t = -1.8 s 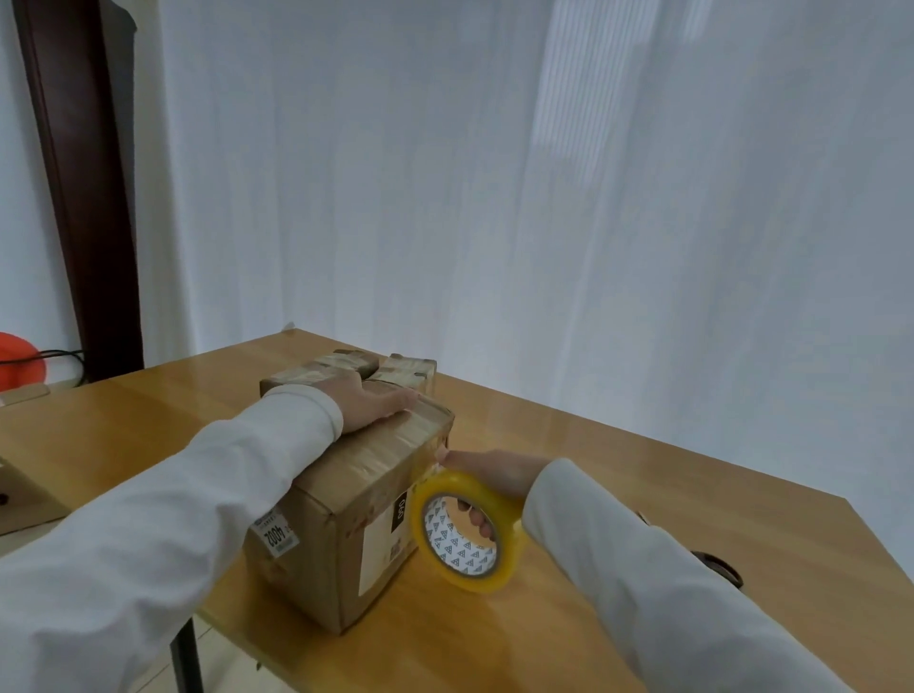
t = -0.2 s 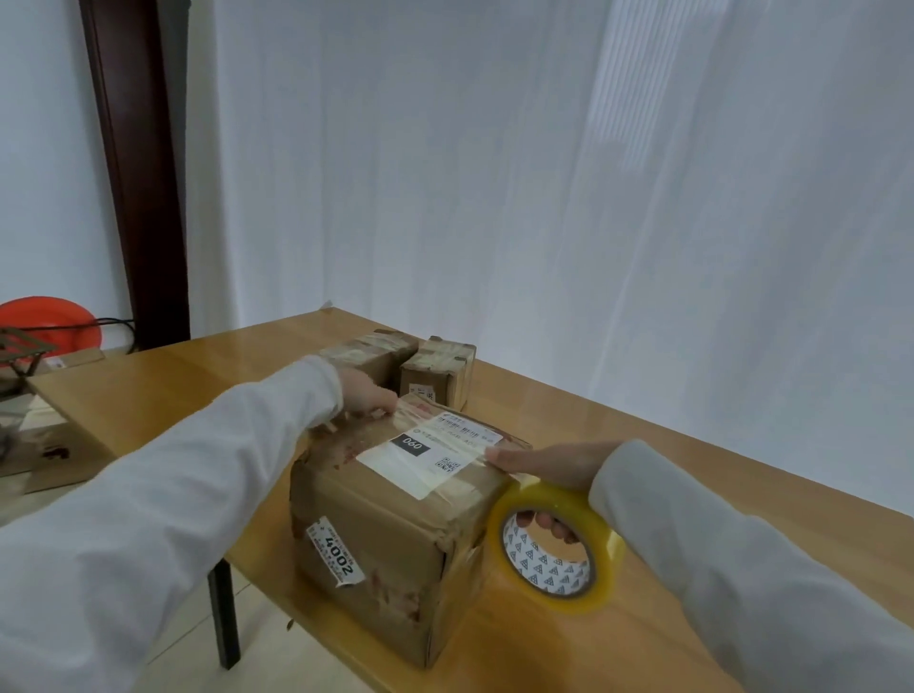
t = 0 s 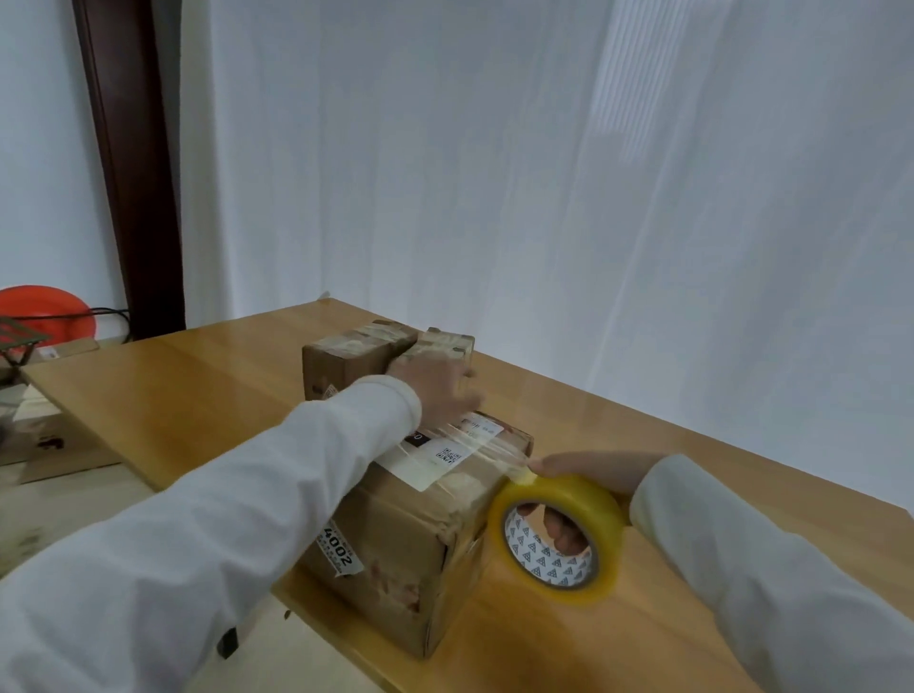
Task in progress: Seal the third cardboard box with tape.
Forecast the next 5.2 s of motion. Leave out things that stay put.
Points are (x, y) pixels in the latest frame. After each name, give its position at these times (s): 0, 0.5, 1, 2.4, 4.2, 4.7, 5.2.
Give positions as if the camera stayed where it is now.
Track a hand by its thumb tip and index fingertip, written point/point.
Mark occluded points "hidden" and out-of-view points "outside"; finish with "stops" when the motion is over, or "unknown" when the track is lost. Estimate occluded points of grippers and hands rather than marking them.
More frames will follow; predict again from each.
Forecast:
large cardboard box labeled 4002: (414, 522) (423, 528) (424, 524) (518, 557) stops
yellow tape roll: (556, 537) (550, 562) (560, 511) (549, 506) (628, 528) (652, 526) (665, 533)
black-handled scissors: (768, 563) (768, 563) (768, 563) (737, 547) (760, 557) (690, 541) (640, 529)
left hand: (486, 391)/(476, 376) (515, 421)/(471, 425) (486, 395)/(441, 417) (486, 394)/(437, 418) (632, 474)/(607, 475) (667, 481)/(641, 459) (659, 452)/(624, 441)
right hand: (507, 477)/(529, 528) (516, 485)/(542, 549) (567, 440)/(577, 497) (717, 552)/(748, 568) (787, 541)/(702, 614) unknown

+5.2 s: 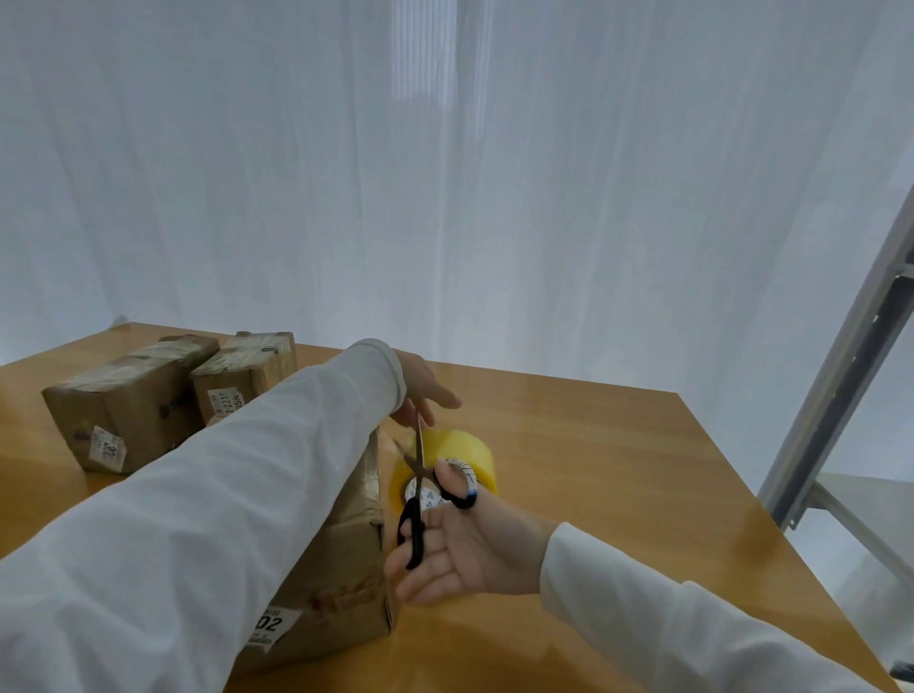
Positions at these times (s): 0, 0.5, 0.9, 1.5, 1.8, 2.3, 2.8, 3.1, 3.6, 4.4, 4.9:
large cardboard box labeled 4002: (321, 557) (321, 557) (321, 557) (321, 557) (321, 557) (321, 557) (321, 557) (316, 544) (283, 533) (330, 494) (349, 424)
yellow tape roll: (443, 474) (443, 474) (443, 474) (443, 474) (450, 481) (526, 459) stops
black-handled scissors: (424, 481) (446, 469) (459, 458) (571, 494) (571, 494) (571, 494) (571, 494) (571, 494) (571, 494) hidden hidden
left hand: (461, 402)/(438, 401) (399, 393)/(378, 390) (420, 393)/(382, 403) (403, 385)/(387, 396) (399, 384)/(386, 398) (388, 382)/(388, 403) (382, 390)/(381, 417) (368, 380)/(364, 381) (252, 444)/(236, 494) (304, 395)/(317, 433) (237, 376)/(185, 376)
right hand: (385, 461)/(352, 540) (442, 443)/(425, 530) (460, 435)/(457, 521) (543, 463)/(557, 447) (437, 434)/(448, 454) (460, 390)/(469, 428) (402, 500)/(408, 513) (406, 365)/(374, 381) (373, 442)/(360, 461) (266, 445)/(323, 378) (310, 402)/(342, 342)

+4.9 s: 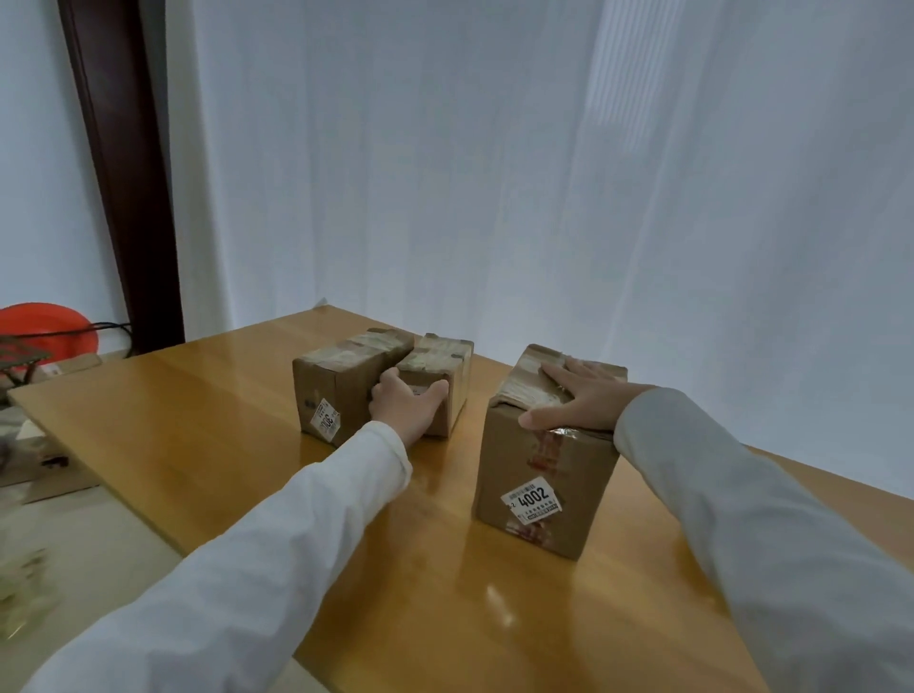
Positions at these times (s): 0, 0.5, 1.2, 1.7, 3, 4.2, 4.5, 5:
large cardboard box labeled 4002: (550, 454) (546, 442) (519, 447) (519, 447) (612, 467) (539, 439) (479, 423) (465, 415)
small cardboard box: (434, 383) (432, 378) (416, 416) (402, 417) (402, 417) (385, 404) (343, 388) (338, 378)
medium cardboard box: (347, 384) (347, 384) (347, 384) (362, 379) (502, 407) (446, 418) (399, 402) (385, 391)
left hand: (443, 379)/(395, 368) (458, 382)/(386, 366) (420, 410)/(359, 390) (366, 389)/(318, 361) (518, 406)/(462, 365) (368, 377)/(371, 396) (329, 355)/(327, 368) (302, 343)/(325, 378)
right hand: (519, 424)/(539, 364) (515, 412)/(538, 357) (487, 415)/(514, 359) (474, 411)/(500, 356) (590, 442)/(603, 396) (506, 414)/(528, 372) (439, 392)/(475, 360) (417, 380)/(468, 346)

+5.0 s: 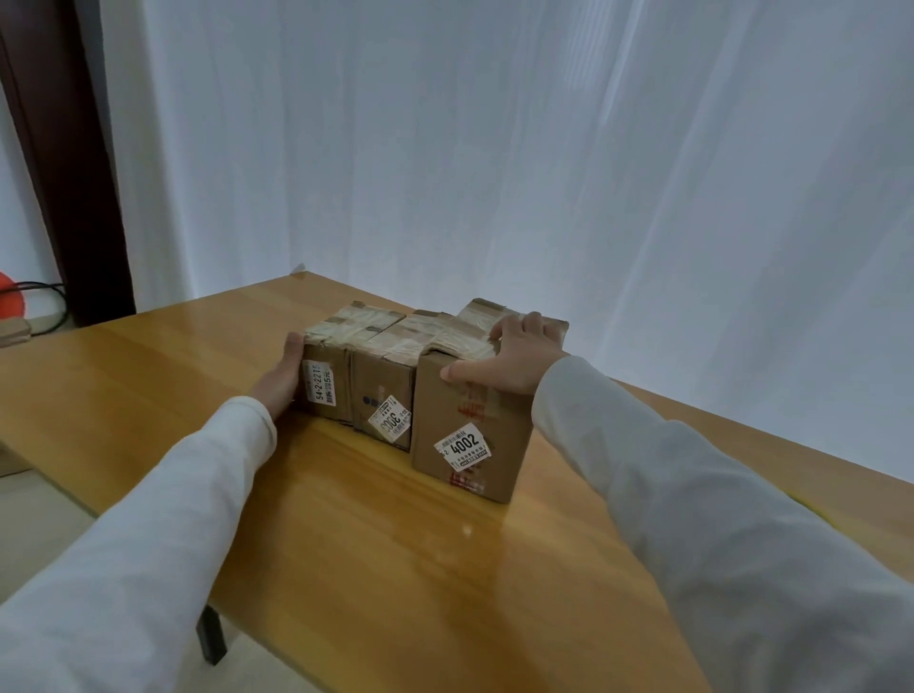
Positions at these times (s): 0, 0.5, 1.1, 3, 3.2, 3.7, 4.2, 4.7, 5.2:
yellow tape roll: hidden (769, 531) (620, 449) (615, 477) (615, 477) (603, 469) stops
black-handled scissors: hidden (910, 643) (910, 643) (574, 533) (575, 534) (574, 534) (574, 534) (599, 510) (630, 566)
left hand: (300, 321)/(321, 359) (321, 378)/(303, 393) (365, 405)/(335, 412) (375, 418)/(352, 417) (375, 419)/(352, 417) (373, 422)/(352, 417) (368, 425)/(351, 416) stops
right hand: (442, 367)/(491, 327) (708, 502)/(756, 488) (607, 466)/(611, 438) (561, 547)/(586, 518) (564, 545)/(589, 512) (616, 493)/(625, 465) (566, 504)/(603, 507) (589, 533)/(599, 526) (631, 554)/(665, 586)

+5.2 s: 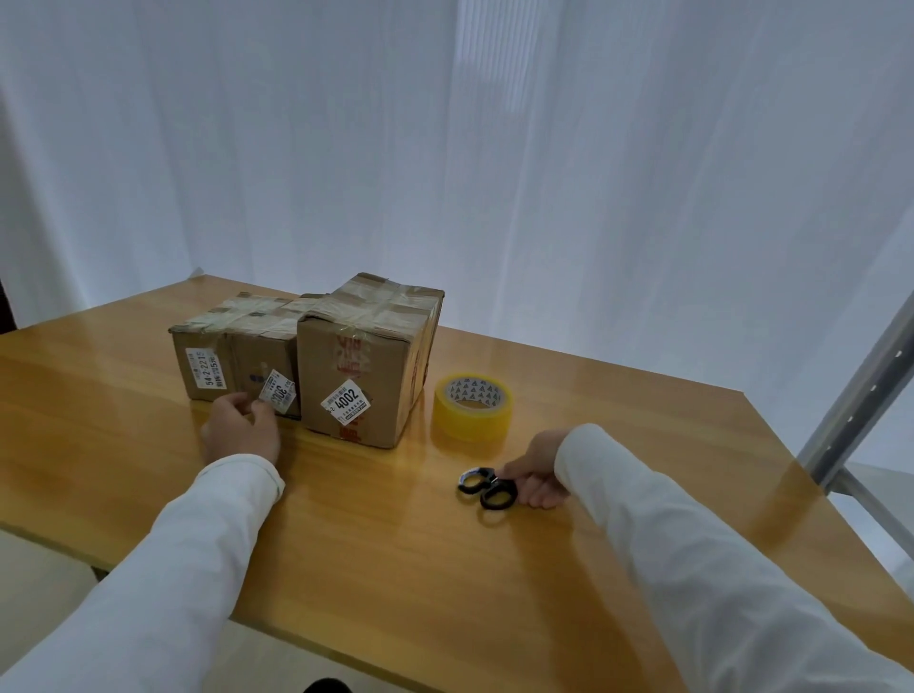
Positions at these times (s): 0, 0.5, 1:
black-handled scissors: (500, 483) (460, 482) (446, 481)
right hand: (498, 473)/(521, 490) (474, 450)/(489, 454) (463, 460)/(490, 444)

